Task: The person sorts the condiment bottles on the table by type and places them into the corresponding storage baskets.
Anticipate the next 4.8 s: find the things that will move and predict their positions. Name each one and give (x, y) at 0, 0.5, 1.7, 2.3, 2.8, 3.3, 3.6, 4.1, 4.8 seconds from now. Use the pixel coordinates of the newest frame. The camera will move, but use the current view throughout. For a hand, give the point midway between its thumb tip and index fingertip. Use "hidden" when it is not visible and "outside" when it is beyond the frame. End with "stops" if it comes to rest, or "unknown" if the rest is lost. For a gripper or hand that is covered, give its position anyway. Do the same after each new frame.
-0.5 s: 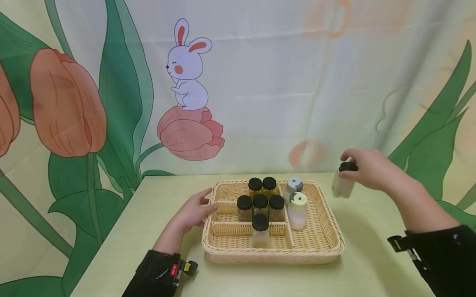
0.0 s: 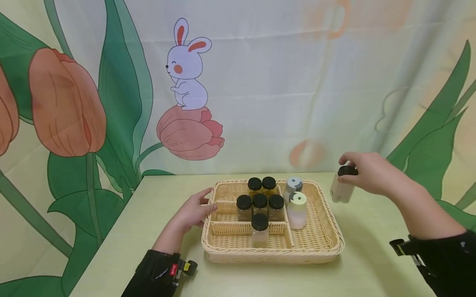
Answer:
black-lidded glass jar of white seasoning: (344, 185) (345, 189) (330, 200) (316, 203) (298, 209) (287, 213) (284, 216) (282, 220) (279, 226)
right hand: (334, 171) (335, 175) (321, 186) (306, 189) (289, 194) (280, 198) (276, 202) (273, 207) (273, 213)

